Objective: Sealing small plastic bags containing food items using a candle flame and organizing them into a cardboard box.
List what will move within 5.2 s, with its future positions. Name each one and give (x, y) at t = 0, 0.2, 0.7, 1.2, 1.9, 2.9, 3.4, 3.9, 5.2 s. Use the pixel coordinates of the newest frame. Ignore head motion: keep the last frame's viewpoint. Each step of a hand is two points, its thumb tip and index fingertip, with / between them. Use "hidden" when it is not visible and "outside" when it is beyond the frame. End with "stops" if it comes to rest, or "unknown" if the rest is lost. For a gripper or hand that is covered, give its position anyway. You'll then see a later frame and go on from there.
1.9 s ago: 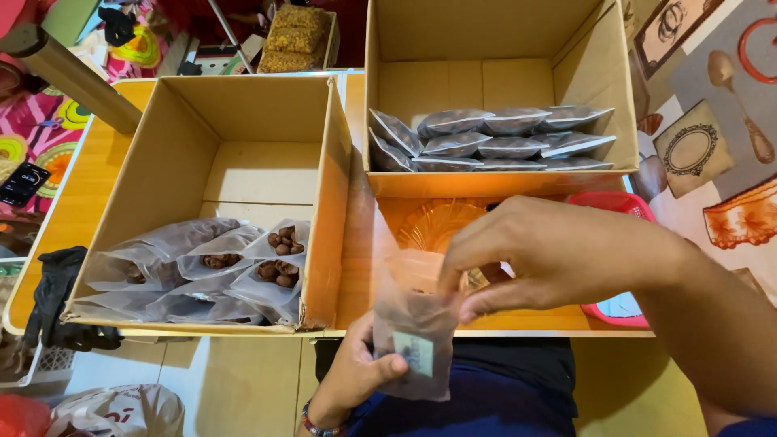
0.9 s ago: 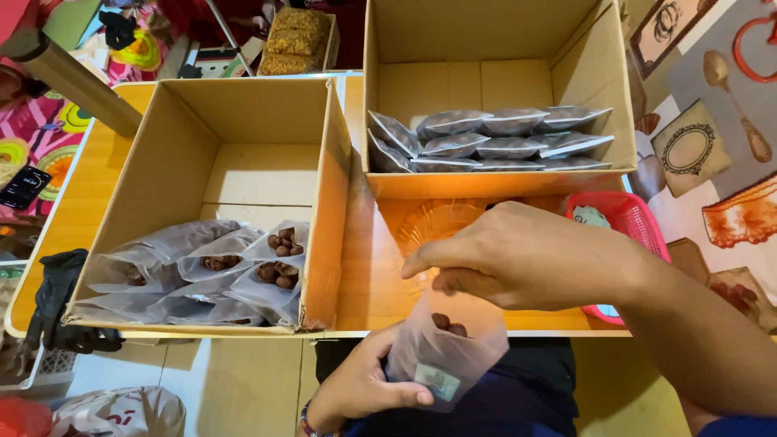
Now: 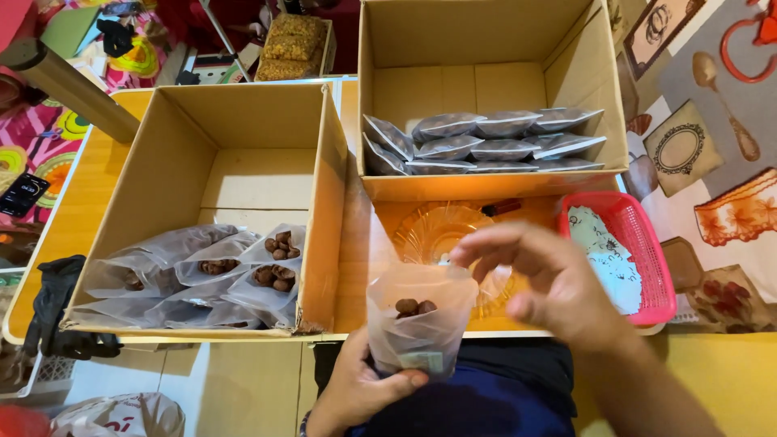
translucent plastic bag of brown snacks with a label: (416, 323) (428, 325) (427, 320) (427, 318) (426, 351) (435, 362) (430, 343) (428, 335) (446, 341)
left hand: (423, 375)/(414, 333) (437, 373)/(427, 324) (404, 320)/(400, 300) (396, 315)/(390, 299) (379, 332)/(379, 295) (454, 358)/(439, 341) (444, 351)/(434, 322) (410, 350)/(421, 314) (390, 333)/(396, 337)
right hand: (513, 308)/(466, 248) (471, 321)/(460, 293) (467, 302)/(467, 297) (475, 301)/(478, 297) (471, 296)/(474, 294) (385, 305)/(425, 300) (470, 233)/(474, 247) (476, 299)/(480, 294) (503, 321)/(502, 319)

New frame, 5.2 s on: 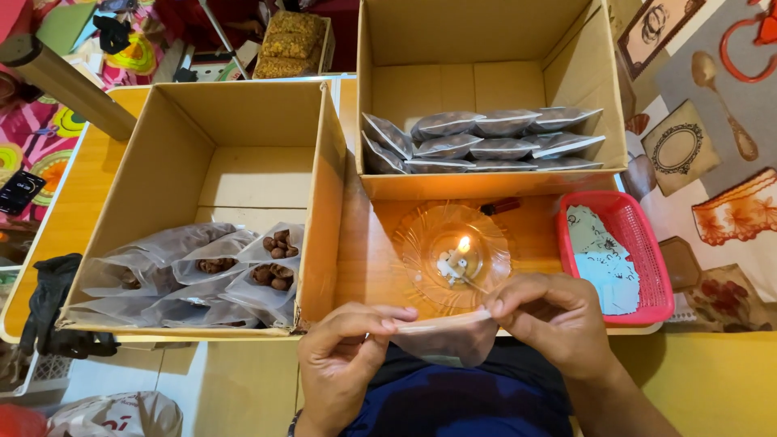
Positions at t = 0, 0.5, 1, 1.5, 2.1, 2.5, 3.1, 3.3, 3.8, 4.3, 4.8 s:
translucent plastic bag of brown snacks with a label: (444, 337) (447, 337) (443, 322) (434, 313) (430, 323) (418, 341) (411, 323) (418, 315) (436, 324) (437, 331) (431, 323)
left hand: (389, 330)/(395, 334) (390, 328)/(403, 332) (390, 318)/(388, 300) (384, 314)/(389, 314) (410, 317)/(407, 326) (412, 326)/(406, 319) (368, 317)/(374, 318) (370, 318)/(375, 319) (379, 318)/(389, 319) (380, 325)/(388, 338) (376, 319)/(386, 325)
right hand: (502, 317)/(501, 315) (504, 329)/(503, 322) (493, 311)/(500, 285) (486, 300)/(481, 294) (429, 333)/(420, 304) (416, 323)/(416, 315) (456, 302)/(457, 297) (467, 300)/(466, 300) (487, 295)/(486, 295) (493, 306)/(488, 314) (478, 310)/(476, 306)

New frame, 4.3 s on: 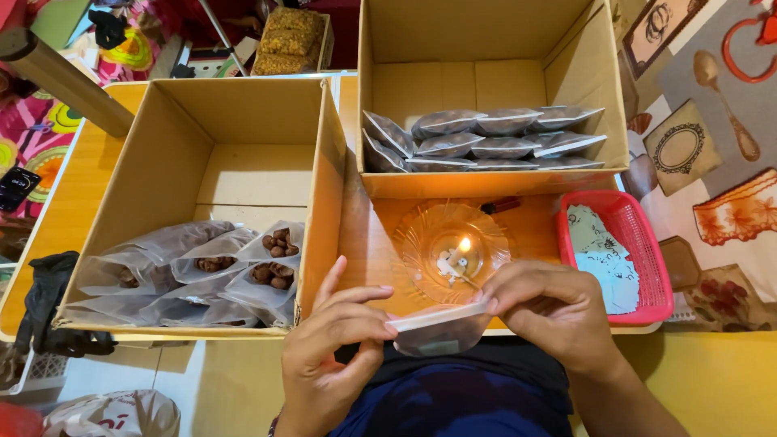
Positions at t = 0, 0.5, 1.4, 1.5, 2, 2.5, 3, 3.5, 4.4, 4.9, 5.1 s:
translucent plastic bag of brown snacks with a label: (439, 330) (433, 323) (433, 313) (432, 320) (437, 329) (425, 325) (435, 319) (479, 323) (508, 335) (507, 334) (505, 329)
left hand: (382, 324)/(390, 337) (378, 319)/(389, 325) (385, 311)/(390, 314) (387, 315)/(391, 322) (395, 325)/(397, 333) (414, 311)/(414, 312) (426, 308)/(425, 311) (468, 308)/(465, 311) (499, 324)/(497, 319) (487, 322)/(488, 319) (484, 322)/(485, 319)
right hand: (495, 305)/(491, 313) (481, 310)/(478, 305) (481, 291)/(485, 289) (484, 292)/(486, 297) (491, 303)/(492, 303) (422, 310)/(421, 297) (435, 315)/(437, 301) (487, 309)/(493, 308) (516, 321)/(519, 315) (527, 326)/(533, 319) (534, 324)/(536, 318)

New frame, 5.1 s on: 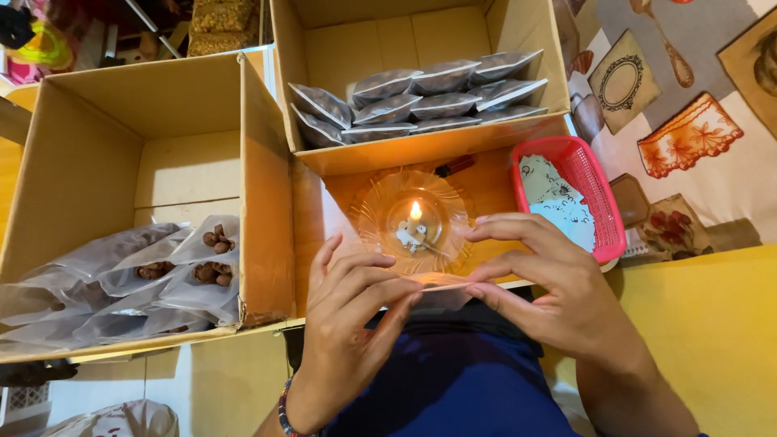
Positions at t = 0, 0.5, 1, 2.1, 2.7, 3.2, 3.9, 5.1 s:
translucent plastic bag of brown snacks with a label: (439, 296) (435, 290) (427, 292) (425, 298) (419, 295) (414, 308) (397, 320) (396, 301)
left hand: (419, 292)/(418, 289) (393, 286)/(386, 294) (373, 290)/(380, 296) (382, 305)/(381, 302) (369, 299)/(368, 307) (364, 306)/(372, 312) (383, 304)/(385, 303) (345, 303)/(352, 294)
right hand: (468, 287)/(470, 281) (483, 279)/(484, 271) (488, 276)/(487, 267) (479, 296)/(478, 287) (477, 277)/(475, 273) (470, 284)/(473, 278) (394, 304)/(396, 295) (450, 272)/(448, 268)

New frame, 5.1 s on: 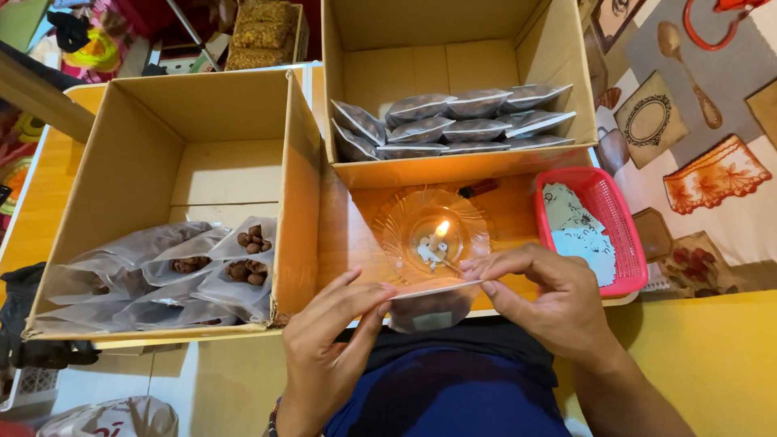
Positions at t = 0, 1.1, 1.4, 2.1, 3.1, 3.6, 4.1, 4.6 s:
translucent plastic bag of brown snacks with a label: (431, 307) (442, 304) (444, 306) (439, 306) (458, 321) (451, 309) (440, 308) (443, 315)
left hand: (384, 305)/(391, 297) (393, 303)/(404, 303) (397, 307)/(406, 317) (396, 306)/(402, 308) (454, 309)/(443, 302) (427, 295)/(428, 301) (410, 290)/(415, 288) (401, 301)/(406, 297)
right hand: (483, 285)/(481, 280) (498, 304)/(491, 301) (504, 298)/(492, 297) (493, 301)/(524, 282) (463, 314)/(475, 308) (468, 307)/(458, 305) (475, 313)/(459, 310) (490, 310)/(474, 309)

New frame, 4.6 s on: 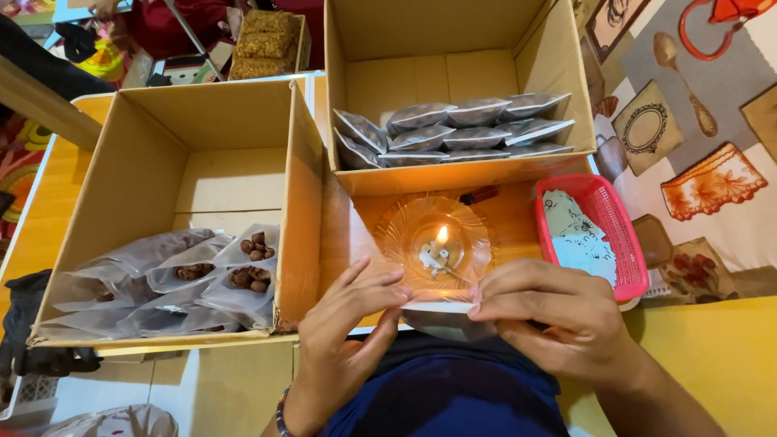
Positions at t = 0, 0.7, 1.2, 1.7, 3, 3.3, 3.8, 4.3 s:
translucent plastic bag of brown snacks with a label: (442, 319) (434, 325) (423, 321) (432, 324) (435, 321) (436, 324) (458, 318) (442, 322)
left hand: (400, 305)/(405, 301) (391, 329)/(393, 335) (376, 329)/(379, 329) (378, 322)/(391, 333) (389, 315)/(378, 322) (388, 317)/(389, 320) (430, 316)/(430, 310) (422, 315)/(425, 309)
right hand: (488, 314)/(471, 314) (483, 315)/(463, 311) (481, 321)/(458, 314) (487, 314)/(466, 313) (488, 308)/(486, 290) (488, 310)/(483, 289) (454, 330)/(450, 294) (444, 319)/(439, 302)

